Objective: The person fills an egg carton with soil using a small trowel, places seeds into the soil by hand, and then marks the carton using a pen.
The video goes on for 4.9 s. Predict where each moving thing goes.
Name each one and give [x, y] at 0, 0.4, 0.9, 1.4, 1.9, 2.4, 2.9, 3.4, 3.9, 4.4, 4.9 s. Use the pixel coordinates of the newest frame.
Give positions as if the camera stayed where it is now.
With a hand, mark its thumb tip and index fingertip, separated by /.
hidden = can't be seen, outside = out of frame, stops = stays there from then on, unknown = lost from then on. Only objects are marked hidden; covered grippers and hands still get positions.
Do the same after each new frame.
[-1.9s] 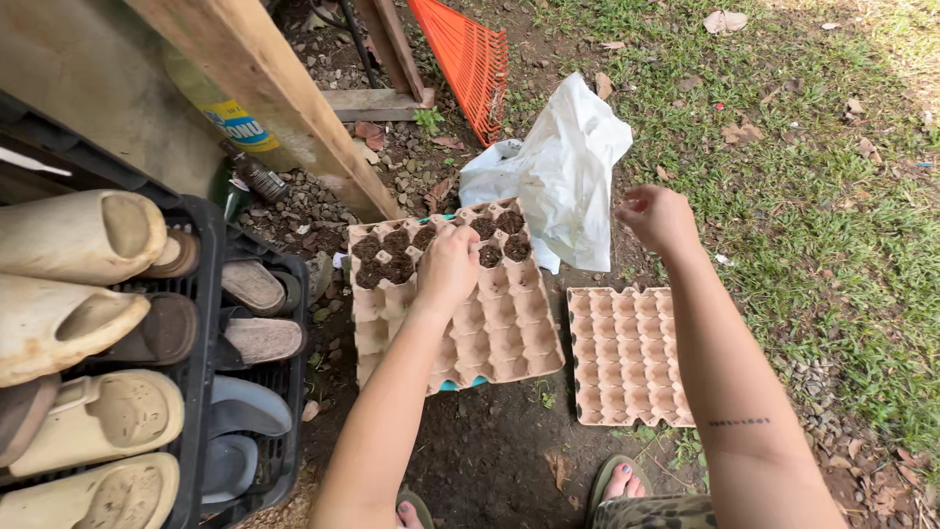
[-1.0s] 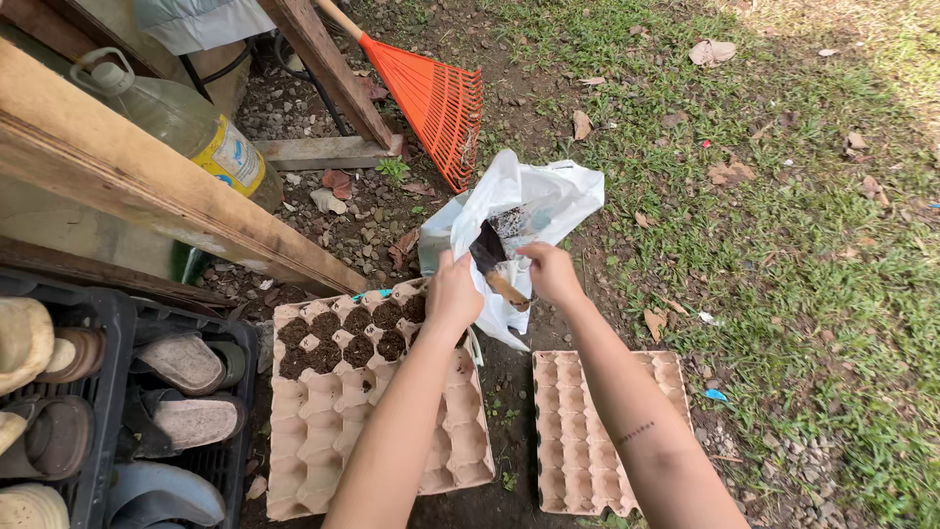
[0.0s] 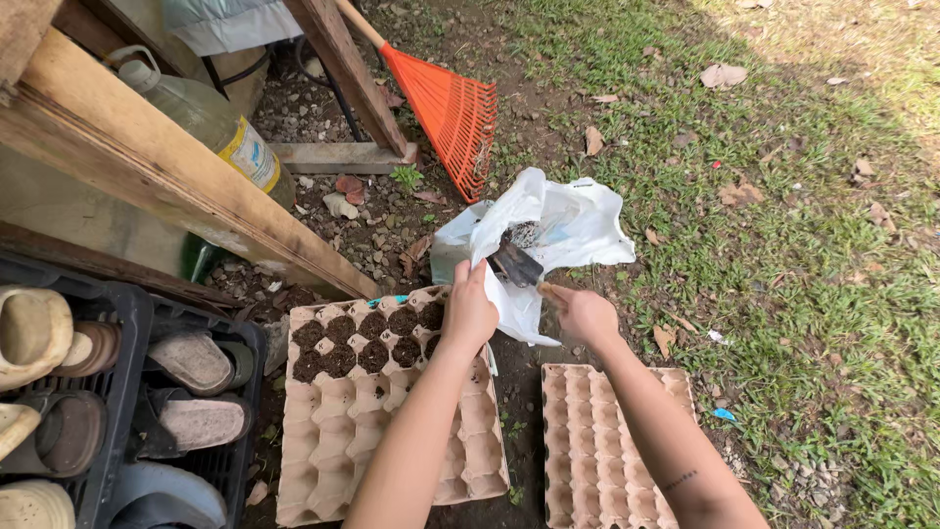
small trowel with wooden handle: [538, 282] [609, 319] [419, 403] [373, 392] [369, 389] [380, 384] [390, 380] [404, 383] [415, 380] [422, 381] [439, 377]
white plastic bag of soil: [529, 240] [521, 252] [512, 249] stops
left hand: [480, 296]/[480, 258] [487, 285]/[489, 251] [318, 327]/[318, 297] [313, 376]/[321, 344] [331, 367]/[334, 343] [328, 359]/[329, 347] [325, 364]/[329, 347] [359, 369]/[363, 344] [359, 350]/[364, 340] [366, 361]/[364, 341] [398, 357]/[403, 341]
right hand: [560, 302]/[549, 284] [655, 358]/[644, 318] [526, 397]/[494, 362] [483, 381]/[451, 347] [483, 375]/[448, 344] [490, 370]/[457, 340] [503, 370]/[472, 338] [511, 372]/[482, 338] [520, 372]/[492, 339] [524, 373]/[502, 340] [545, 372]/[521, 334]

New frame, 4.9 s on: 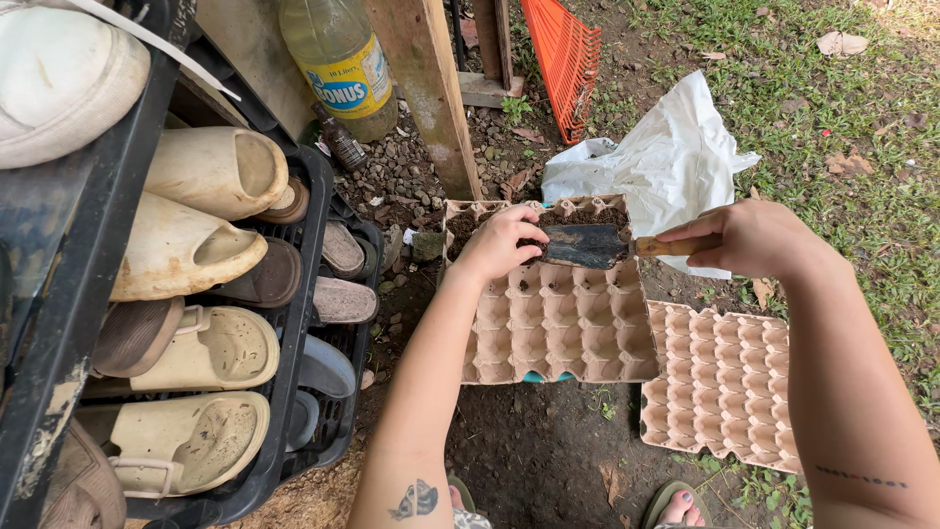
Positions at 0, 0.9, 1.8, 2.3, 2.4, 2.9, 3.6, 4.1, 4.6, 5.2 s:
small trowel with wooden handle: [626, 247] [632, 252] [655, 249] [659, 250] [658, 251] [661, 251] [657, 233] [658, 207] [643, 206] [646, 207]
left hand: [538, 254]/[545, 239] [520, 248]/[521, 243] [534, 243]/[532, 236] [570, 257]/[576, 239] [566, 253]/[572, 241] [555, 255]/[565, 232] [576, 270]/[573, 228] [544, 237]/[546, 222] [554, 248]/[558, 237] [535, 251]/[539, 241]
right hand: [695, 270]/[672, 237] [697, 272]/[676, 246] [724, 270]/[701, 240] [729, 270]/[702, 246] [729, 269]/[703, 245] [726, 270]/[701, 245] [728, 220]/[737, 189] [705, 179]/[714, 172] [661, 187]/[681, 167] [665, 193]/[685, 170]

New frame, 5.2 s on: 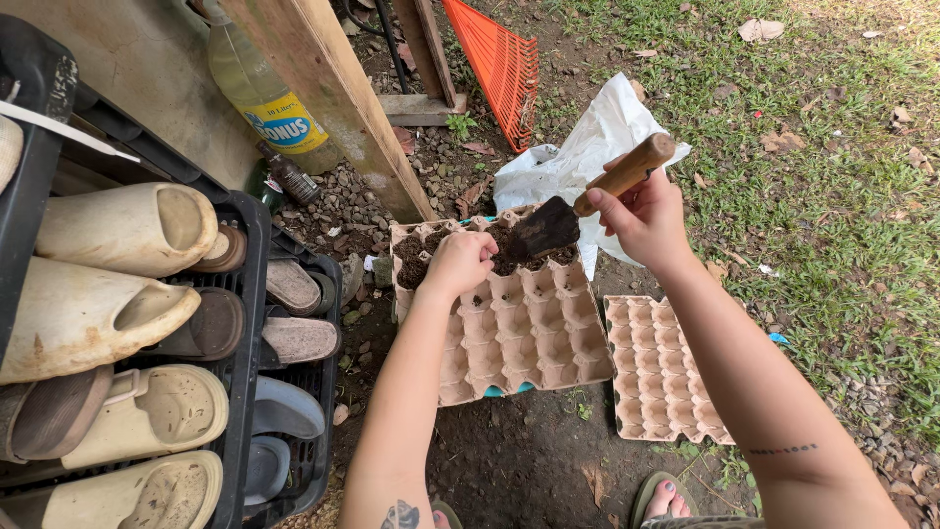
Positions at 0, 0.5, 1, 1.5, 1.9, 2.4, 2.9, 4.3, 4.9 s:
small trowel with wooden handle: [580, 209] [573, 211] [544, 214] [533, 213] [482, 219] [493, 219] [598, 159] [597, 191] [610, 210]
white plastic bag of soil: [590, 151] [590, 151] [590, 151] [590, 151] [590, 151] [590, 151] [590, 151] [621, 148] [616, 158]
left hand: [490, 262]/[492, 252] [466, 245]/[468, 232] [438, 271]/[438, 262] [417, 266]/[414, 255] [415, 276]/[413, 270] [424, 275]/[421, 265] [449, 243]/[438, 248] [567, 228]/[558, 193] [570, 230]/[560, 190]
right hand: [595, 194]/[612, 168] [582, 201]/[599, 176] [555, 200]/[571, 176] [542, 195]/[559, 172] [493, 210]/[509, 180] [501, 204]/[516, 176] [642, 138]/[666, 124] [591, 196]/[606, 184] [643, 201]/[651, 205]

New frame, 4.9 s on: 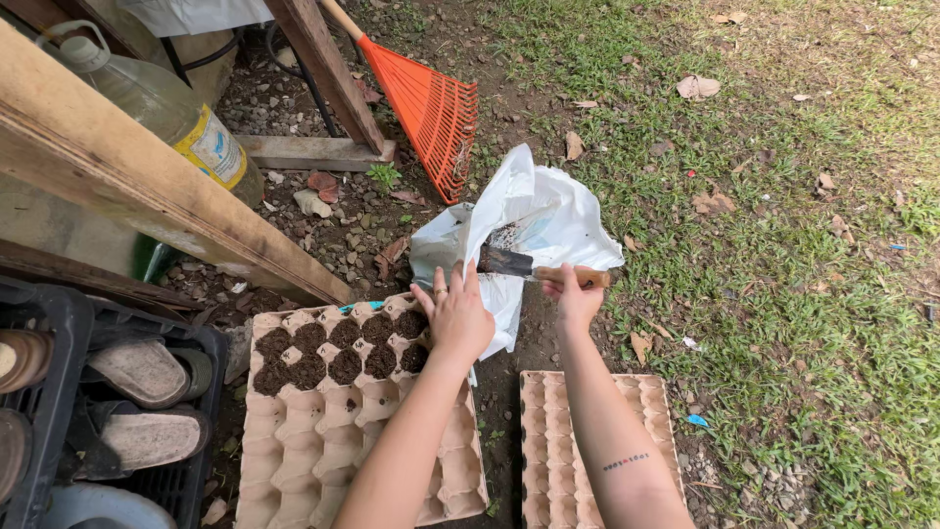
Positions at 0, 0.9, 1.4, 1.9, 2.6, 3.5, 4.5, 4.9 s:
small trowel with wooden handle: [535, 272] [583, 276] [534, 307] [528, 310] [541, 311] [551, 313] [566, 310] [556, 312]
left hand: [475, 305]/[466, 260] [391, 284]/[397, 260] [423, 365]/[429, 328] [429, 342]/[428, 328] [421, 335]/[428, 328] [473, 354]/[478, 341] [444, 332]/[453, 316] [434, 327]/[437, 318]
right hand: [567, 266]/[577, 269] [662, 251]/[665, 252] [589, 272]/[597, 267] [579, 275]/[589, 270] [592, 272]/[601, 267] [601, 270]/[607, 273] [621, 269]/[632, 266] [608, 270]/[618, 270]

